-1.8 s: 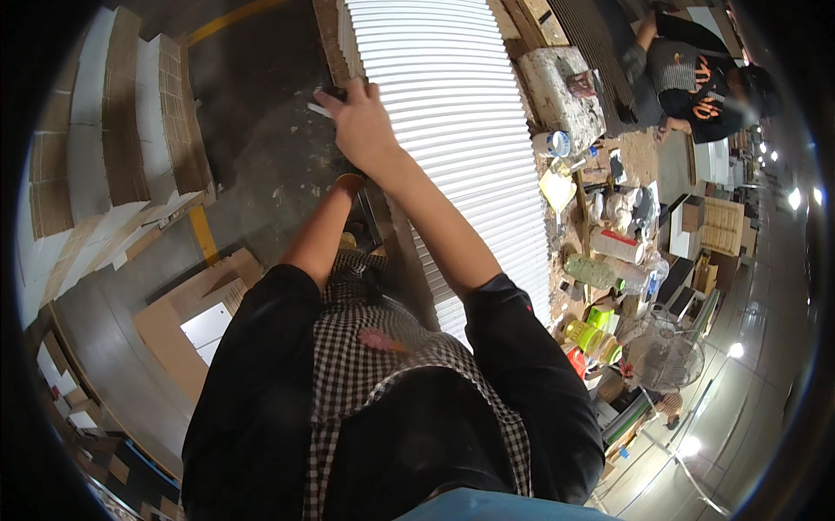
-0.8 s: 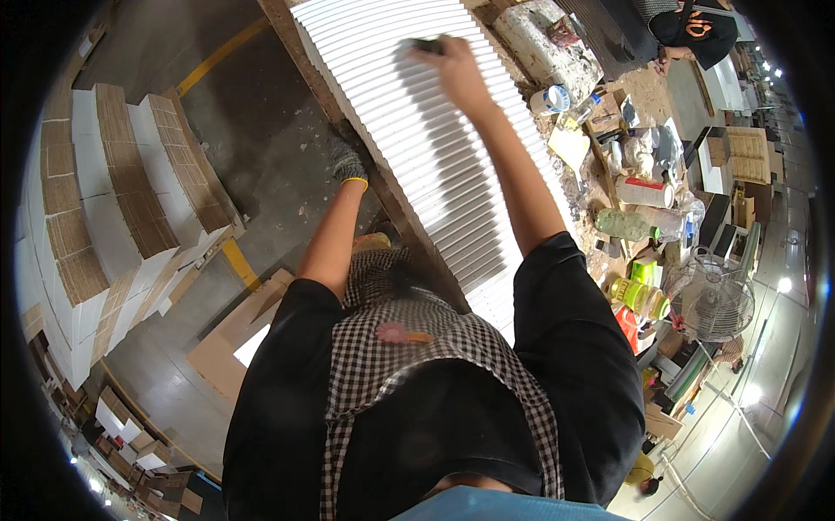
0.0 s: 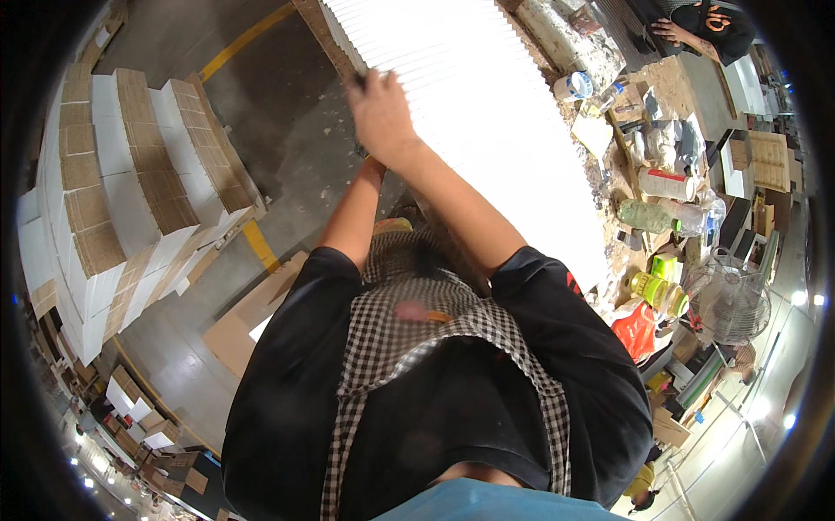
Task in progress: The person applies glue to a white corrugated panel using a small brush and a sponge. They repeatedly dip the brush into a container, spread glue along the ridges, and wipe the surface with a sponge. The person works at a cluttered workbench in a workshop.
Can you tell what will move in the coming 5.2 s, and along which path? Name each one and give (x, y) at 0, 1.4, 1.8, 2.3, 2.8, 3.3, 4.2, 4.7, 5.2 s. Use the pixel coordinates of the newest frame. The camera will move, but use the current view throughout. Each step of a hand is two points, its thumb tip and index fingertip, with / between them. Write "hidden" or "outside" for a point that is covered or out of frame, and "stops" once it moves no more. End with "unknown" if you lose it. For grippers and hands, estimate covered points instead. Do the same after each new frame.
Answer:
black and white sponge block: (357, 85) (343, 111) (386, 76) (468, 33) (526, 25) (489, 20) (478, 9) (372, 30) (389, 75)
right hand: (366, 112)/(354, 85) (366, 122)/(355, 93) (390, 93)/(385, 67) (469, 52)/(449, 33) (524, 39)/(516, 19) (501, 32)/(485, 15) (488, 17)/(470, 4) (390, 48)/(373, 25) (396, 101)/(391, 69)

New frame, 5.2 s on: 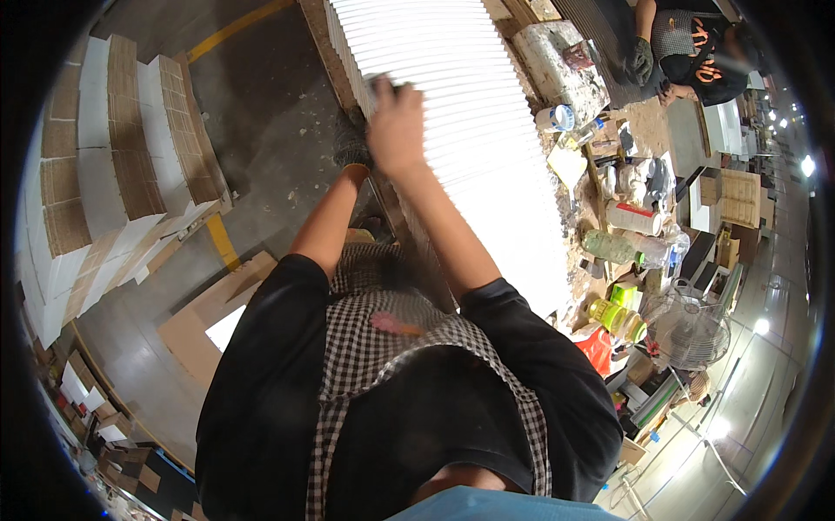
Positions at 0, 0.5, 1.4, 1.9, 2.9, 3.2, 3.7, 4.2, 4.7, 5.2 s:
black and white sponge block: (381, 86) (322, 111) (318, 100) (335, 137) (411, 111) (355, 139) (350, 131) (406, 135) (402, 139) (391, 143)
right hand: (383, 113)/(384, 80) (343, 118)/(337, 86) (334, 118)/(330, 93) (357, 153)/(351, 114) (402, 141)/(403, 105) (380, 156)/(371, 117) (376, 151)/(360, 117) (410, 168)/(408, 130) (424, 165)/(399, 136) (412, 177)/(397, 136)

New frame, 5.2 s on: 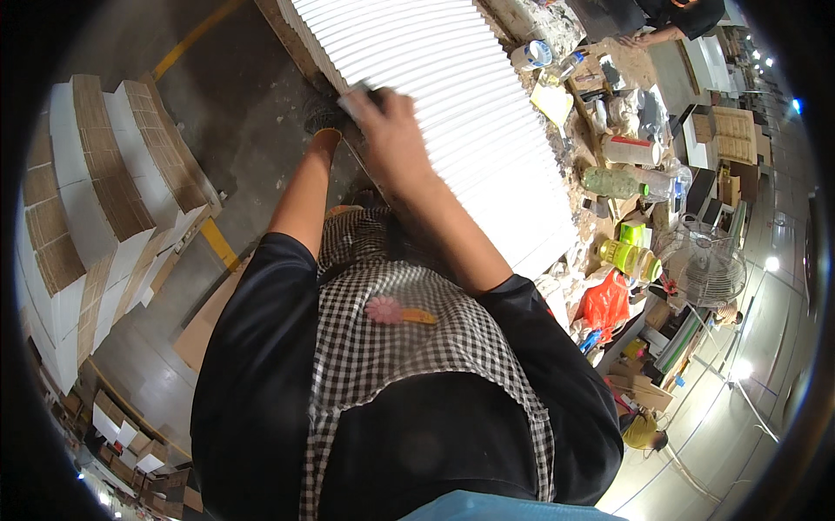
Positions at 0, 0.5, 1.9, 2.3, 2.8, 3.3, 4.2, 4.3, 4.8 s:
black and white sponge block: (359, 99) (369, 107) (465, 68) (451, 46) (488, 36) (365, 113) (356, 159) (370, 138) (430, 96)
left hand: (332, 72)/(317, 78) (322, 96)/(334, 94) (401, 206)/(397, 189) (398, 208)/(394, 194) (397, 207)/(392, 194) (401, 197)/(397, 185) (418, 194)/(421, 185) (421, 200)/(422, 190) (423, 207)/(419, 197)
right hand: (387, 130)/(363, 90) (382, 133)/(358, 103) (470, 82)/(452, 68) (473, 59)/(447, 48) (492, 49)/(475, 33) (376, 143)/(372, 108) (385, 171)/(370, 138) (389, 157)/(381, 126) (413, 128)/(413, 93)

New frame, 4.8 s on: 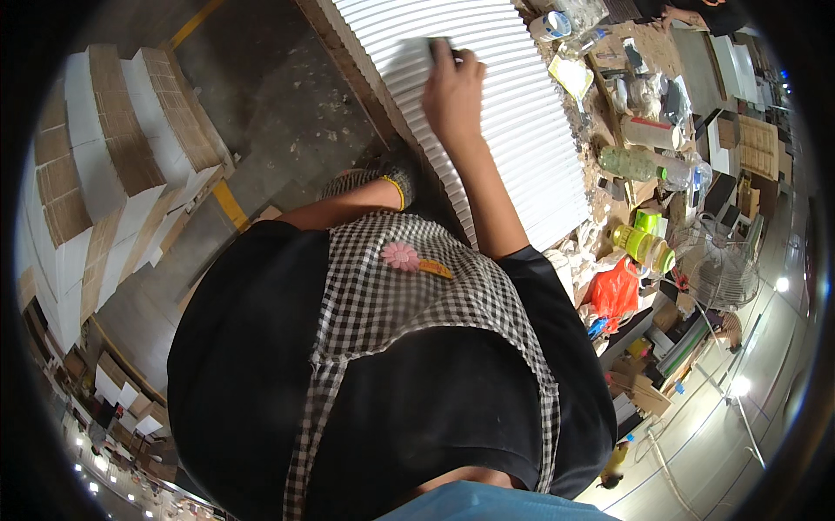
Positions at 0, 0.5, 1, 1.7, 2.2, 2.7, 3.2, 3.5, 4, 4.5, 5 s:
black and white sponge block: (440, 51) (418, 51) (363, 72) (427, 24) (391, 25) (329, 58) (496, 97) (378, 129) (396, 122) (418, 174) (559, 105)
left hand: (433, 171)/(430, 161) (430, 178)/(423, 170) (431, 182)/(419, 176) (426, 180)/(413, 172) (431, 167)/(419, 156) (425, 163)/(429, 155) (414, 181)/(415, 163) (427, 161)/(427, 146) (407, 150)/(421, 157) (444, 191)/(421, 161) (469, 201)/(416, 171)
right hand: (421, 82)/(422, 47) (413, 80)/(410, 46) (387, 93)/(362, 65) (418, 47)/(416, 17) (398, 47)/(386, 18) (354, 80)/(337, 49) (484, 106)/(495, 83) (403, 142)/(391, 110) (410, 144)/(406, 113) (434, 195)/(414, 171) (550, 113)/(539, 92)

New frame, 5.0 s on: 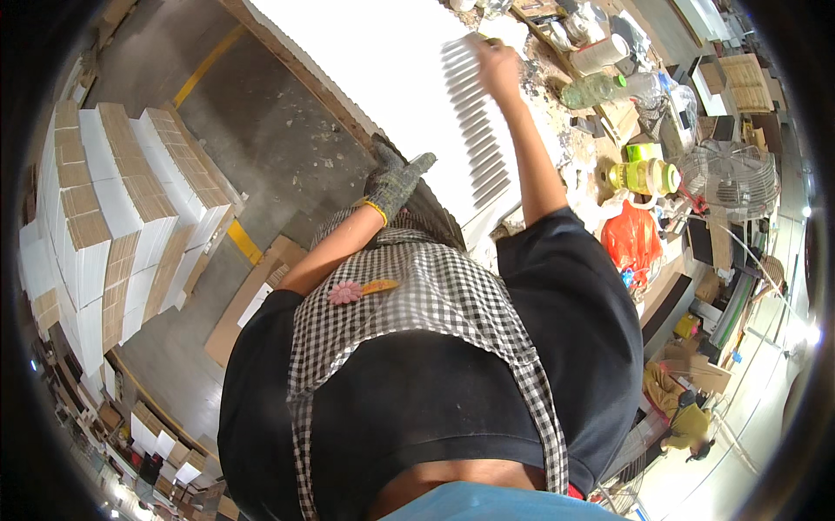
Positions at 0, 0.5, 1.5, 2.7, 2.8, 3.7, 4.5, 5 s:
black and white sponge block: (483, 47) (497, 50) (459, 57) (426, 73) (433, 70) (395, 125) (521, 58) (504, 51)
left hand: (430, 158)/(381, 149) (423, 177)/(422, 167) (421, 187)/(431, 179) (438, 171)/(416, 158) (438, 171)/(416, 160) (423, 186)/(429, 180) (407, 191)/(426, 177) (399, 195)/(420, 181)
right hand: (478, 57)/(461, 42) (500, 62)/(481, 46) (458, 65)/(453, 49) (435, 91)/(409, 75) (444, 85)/(418, 69) (419, 132)/(391, 133) (527, 60)/(516, 49) (500, 62)/(485, 49)

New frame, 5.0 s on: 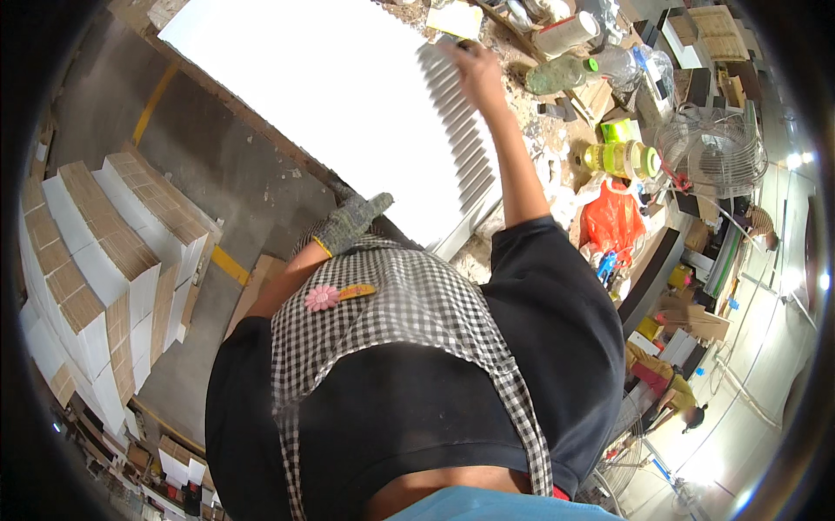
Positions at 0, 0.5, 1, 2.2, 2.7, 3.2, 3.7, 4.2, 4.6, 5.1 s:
black and white sponge block: (455, 48) (403, 61) (376, 76) (424, 38) (381, 42) (367, 58) (357, 99) (325, 108) (323, 101) (318, 22)
small flat applicator tool: hidden hidden hidden hidden hidden hidden (482, 48) (479, 51) outside outside
left hand: (366, 219)/(385, 200) (366, 222)/(387, 202) (372, 220)/(390, 203) (373, 221)/(396, 200) (369, 225)/(369, 200) (321, 125)/(323, 102) (337, 107)/(352, 97) (307, 107)/(320, 88) (320, 114)/(312, 88) (328, 35)/(315, 12)
right hand: (452, 61)/(434, 50) (409, 70)/(387, 63) (392, 87)/(364, 82) (423, 51)/(428, 30) (401, 54)/(366, 49) (376, 74)/(377, 48) (484, 47)/(494, 43) (488, 52)/(492, 53) (469, 4)/outside outside

